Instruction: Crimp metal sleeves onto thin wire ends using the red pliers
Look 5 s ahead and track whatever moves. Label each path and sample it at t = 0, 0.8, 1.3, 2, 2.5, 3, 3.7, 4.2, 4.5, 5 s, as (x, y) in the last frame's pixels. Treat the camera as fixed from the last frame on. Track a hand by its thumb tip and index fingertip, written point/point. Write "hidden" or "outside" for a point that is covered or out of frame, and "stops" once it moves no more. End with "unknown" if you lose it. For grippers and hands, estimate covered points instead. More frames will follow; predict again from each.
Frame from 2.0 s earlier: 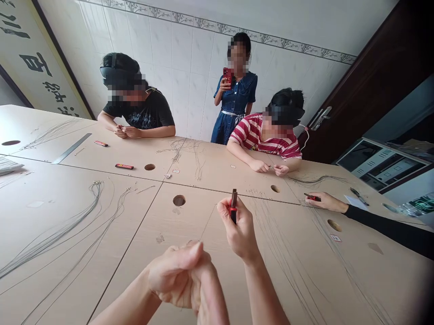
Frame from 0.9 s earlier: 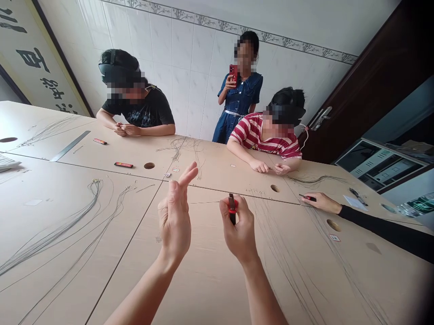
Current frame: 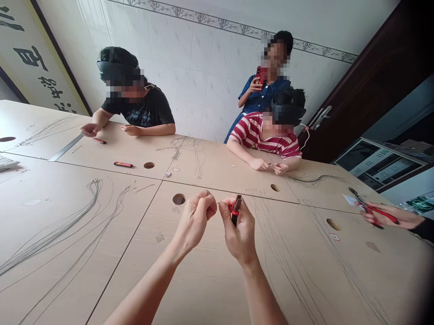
red-handled pliers: (235, 211) (235, 212) (232, 209) (219, 206) (220, 206) (222, 205) (220, 207) (219, 208) (217, 207) (211, 213)
thin wire: (218, 204) (217, 205) (215, 203) (207, 194) (213, 199) (215, 201) (214, 205) (212, 207) (210, 207) (202, 213)
left hand: (212, 198)/(209, 212) (211, 205)/(209, 208) (210, 201)/(208, 207) (206, 193)/(204, 204) (210, 197)/(210, 206) (211, 200)/(213, 211) (214, 205)/(198, 221) (212, 209)/(196, 222) (208, 207)/(194, 222) (205, 208)/(202, 216)
right hand: (222, 204)/(222, 212) (221, 204)/(221, 212) (219, 203)/(218, 208) (218, 218)/(215, 210) (217, 209)/(218, 215) (217, 205)/(221, 217) (214, 210)/(222, 220) (210, 208)/(219, 220) (208, 207)/(215, 220) (202, 213)/(208, 225)

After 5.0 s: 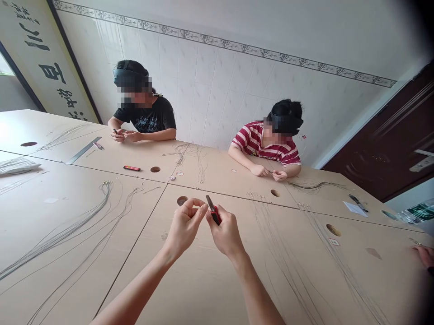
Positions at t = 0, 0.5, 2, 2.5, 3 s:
thin wire: (206, 210) (188, 238) hidden hidden hidden
left hand: (208, 204)/(206, 213) (198, 202)/(192, 211) unknown
right hand: (206, 210)/(211, 222) (206, 208)/(204, 208) unknown

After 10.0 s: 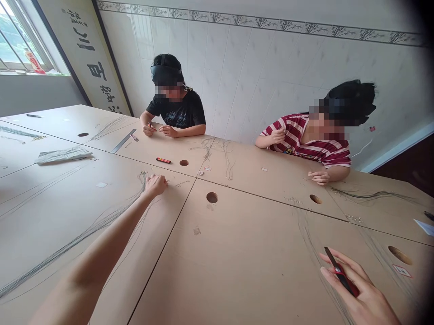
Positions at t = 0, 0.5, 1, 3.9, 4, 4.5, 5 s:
red-handled pliers: (340, 272) (222, 197) (178, 190) hidden (404, 218) (300, 205) (291, 203)
thin wire: hidden (172, 185) (170, 186) hidden (266, 238) (271, 232) (263, 228)
left hand: (169, 182)/(167, 180) (172, 178)/(171, 180) (172, 182)/(170, 183) (172, 193)/(175, 191) (174, 190)/(175, 187) (258, 197)/(258, 192) (266, 198)/(265, 206)
right hand: (323, 267)/(317, 256) (212, 194)/(211, 194) (170, 179)/(170, 181) unknown

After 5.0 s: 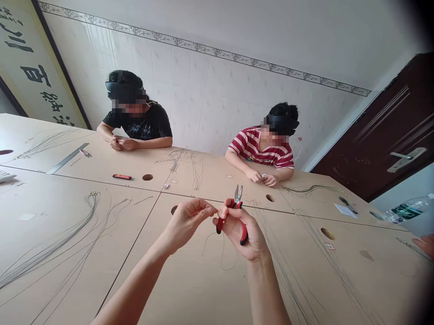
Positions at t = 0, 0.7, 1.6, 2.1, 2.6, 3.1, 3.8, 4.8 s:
red-handled pliers: (235, 209) (229, 216) (228, 218) (225, 220) (227, 219) (224, 222) stops
thin wire: (213, 237) (214, 249) (215, 251) (215, 252) (219, 253) (218, 256) stops
left hand: (215, 207)/(216, 215) (210, 217)/(205, 229) (209, 220)/(205, 232) (203, 220)/(205, 224) (204, 226)/(209, 233) (203, 228)/(207, 234) (201, 220)/(198, 232) (207, 220)/(198, 233)
right hand: (229, 208)/(227, 204) (215, 220)/(213, 219) (213, 220)/(213, 220) (210, 222)/(211, 222) (211, 223)/(212, 223) (210, 226)/(210, 229) (211, 226)/(210, 225) (210, 226)/(208, 226)

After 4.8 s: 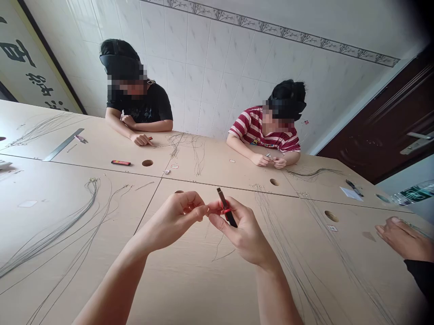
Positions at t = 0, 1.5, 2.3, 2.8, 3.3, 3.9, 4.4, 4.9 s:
red-handled pliers: (226, 208) (225, 208) (232, 202) (229, 203) (234, 206) stops
thin wire: (217, 242) (206, 242) (207, 238) (206, 238) (204, 240) stops
left hand: (208, 206)/(199, 219) (208, 206)/(200, 219) (214, 205)/(213, 207) (214, 200)/(212, 209) (211, 212)/(210, 218) (212, 215)/(208, 220) (212, 210)/(210, 217) (211, 210)/(208, 219)
right hand: (211, 213)/(209, 212) (208, 212)/(206, 212) (218, 200)/(218, 196) (214, 202)/(214, 198) (217, 209)/(217, 203) (216, 210)/(214, 206) (217, 208)/(217, 201) (216, 210)/(214, 203)

